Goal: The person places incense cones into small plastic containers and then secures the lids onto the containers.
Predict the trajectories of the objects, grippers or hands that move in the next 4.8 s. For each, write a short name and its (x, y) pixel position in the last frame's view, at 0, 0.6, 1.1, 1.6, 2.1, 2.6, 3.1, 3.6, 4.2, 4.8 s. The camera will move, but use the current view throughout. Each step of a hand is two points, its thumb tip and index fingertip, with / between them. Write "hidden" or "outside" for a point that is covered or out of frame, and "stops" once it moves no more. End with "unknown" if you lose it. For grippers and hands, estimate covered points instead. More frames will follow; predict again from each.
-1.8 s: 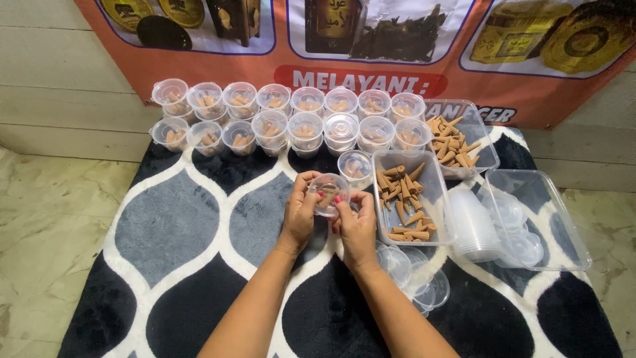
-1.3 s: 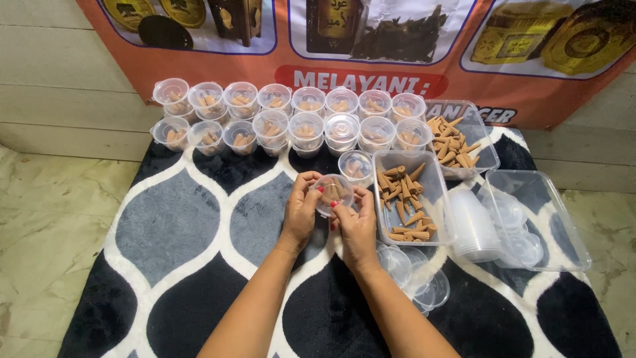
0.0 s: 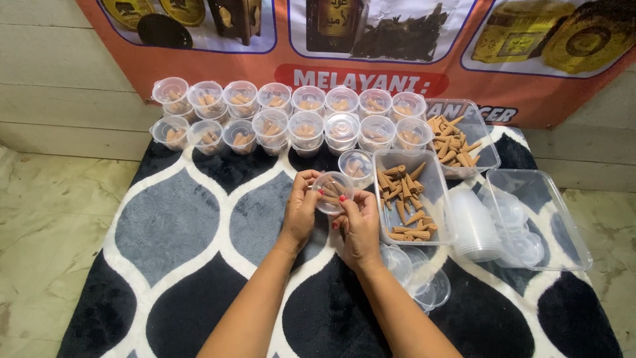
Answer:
lidded clear plastic cup of incense cones: (333, 192) (331, 196) (326, 194) (323, 189) (319, 174) (320, 166) stops
left hand: (319, 193)/(321, 178) (323, 185)/(329, 176) (338, 189)/(327, 177) (311, 190)/(308, 183) (302, 178)/(302, 176) (288, 175)/(296, 171) stops
right hand: (342, 195)/(348, 193) (329, 201)/(342, 186) (349, 190)/(340, 177) (341, 196)/(339, 189) (335, 200)/(337, 182) (330, 205)/(330, 182) (334, 198)/(329, 181) (329, 203)/(324, 189) (346, 231)/(336, 224) (490, 253)/(487, 255)

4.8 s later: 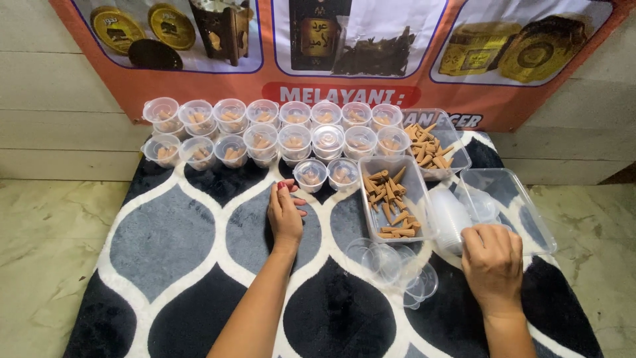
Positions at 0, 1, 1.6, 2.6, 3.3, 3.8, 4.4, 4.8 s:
small clear plastic cup: hidden (386, 228) (349, 205) (376, 230) (347, 206) (356, 210) (353, 209) (350, 207)
brown incense cone: hidden hidden hidden hidden hidden (375, 199) (354, 214) (352, 213)
left hand: (280, 188)/(293, 183) (389, 259)/(370, 210) (363, 223)/(340, 182) (388, 246)/(373, 215) (366, 218)/(337, 186) (371, 223)/(347, 191) (365, 221)/(344, 189) (360, 221)/(338, 187)
right hand: (472, 244)/(469, 245) (404, 227)/(401, 216) (400, 193)/(383, 187) (414, 216)/(394, 223) (399, 220)/(393, 223) (384, 202)/(380, 201) (406, 212)/(391, 211) (394, 228)/(382, 239)

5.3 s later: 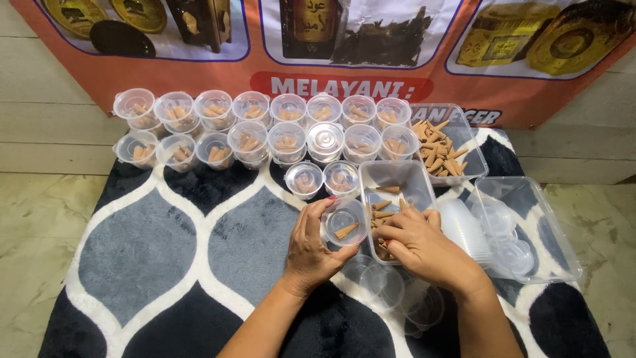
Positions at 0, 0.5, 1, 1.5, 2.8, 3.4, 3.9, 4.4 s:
small clear plastic cup: (345, 223) (344, 222) (343, 221) (343, 221) (352, 237) (352, 234) stops
brown incense cone: (346, 231) (345, 231) (344, 231) (344, 231) (354, 247) (352, 244) stops
left hand: (358, 237)/(332, 199) (357, 236)/(330, 198) (357, 239)/(330, 198) (357, 237)/(330, 199) (372, 260)/(350, 215) (369, 255)/(345, 211) (368, 253)/(344, 209) (366, 249)/(342, 207)
right hand: (390, 242)/(378, 249) (423, 228)/(416, 240) (422, 244)/(413, 263) (415, 234)/(412, 241) (367, 233)/(366, 234) (415, 212)/(408, 213) (393, 240)/(387, 248) (390, 244)/(384, 247)

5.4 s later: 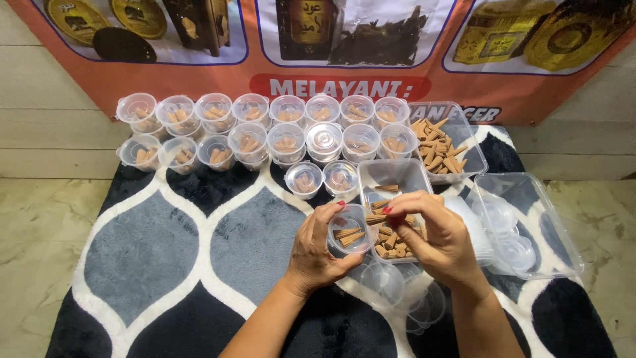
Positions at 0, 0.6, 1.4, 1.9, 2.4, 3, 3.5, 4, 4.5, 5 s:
brown incense cone: (377, 219) (347, 227) (345, 227) (345, 227) (346, 228) hidden hidden hidden hidden hidden
brown incense cone: hidden hidden hidden hidden hidden hidden hidden (386, 194) (347, 218) (349, 220)
right hand: (389, 224)/(385, 218) (359, 222)/(357, 222) (403, 216)/(397, 217) (406, 217)/(406, 221) (370, 221)/(370, 222) (389, 211)/(384, 214) (378, 230)/(379, 231) (399, 199)/(398, 199) (360, 218)/(355, 218) (364, 218)/(362, 221)

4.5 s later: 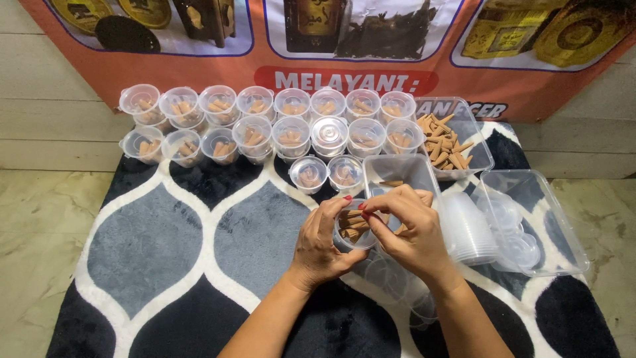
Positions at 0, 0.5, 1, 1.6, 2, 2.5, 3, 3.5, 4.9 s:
small clear plastic cup: (357, 225) (357, 225) (343, 212) (337, 210) (341, 215) (345, 217) (346, 213) (330, 215) (323, 225)
round clear plastic lid: hidden hidden hidden (357, 288) (347, 217) (346, 214) (345, 210) (330, 212) (323, 222)
brown incense cone: (353, 213) (354, 216) (341, 206) (335, 204) hidden hidden hidden hidden hidden
left hand: (373, 243)/(349, 201) (373, 244)/(350, 202) (356, 230)/(329, 191) (349, 227)/(322, 191) (361, 236)/(331, 192) (347, 233)/(331, 193) (333, 238)/(341, 189) (327, 212)/(331, 189) (328, 216)/(325, 199)
right hand: (366, 214)/(361, 214) (369, 214)/(368, 216) (378, 264)/(380, 262) (360, 313)/(357, 277) (349, 244)/(355, 207) (331, 238)/(346, 206) (332, 237)/(345, 203) (331, 238)/(354, 196) (331, 233)/(337, 205)

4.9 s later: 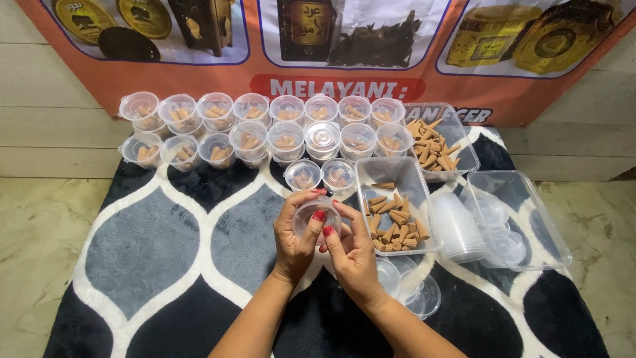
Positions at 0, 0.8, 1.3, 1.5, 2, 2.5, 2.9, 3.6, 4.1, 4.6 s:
left hand: (322, 214)/(319, 198) (324, 217)/(320, 200) (324, 216)/(322, 202) (324, 216)/(322, 203) (325, 218)/(325, 202) (327, 221)/(319, 200) (319, 221)/(314, 205) (325, 217)/(319, 205) (312, 229)/(303, 205) (307, 224)/(304, 199)
right hand: (325, 231)/(330, 205) (329, 229)/(332, 209) (330, 230)/(333, 212) (330, 231)/(333, 215) (331, 230)/(333, 219) (341, 226)/(352, 208) (333, 230)/(337, 210) (325, 230)/(331, 205) (332, 229)/(341, 203) (321, 231)/(339, 210)

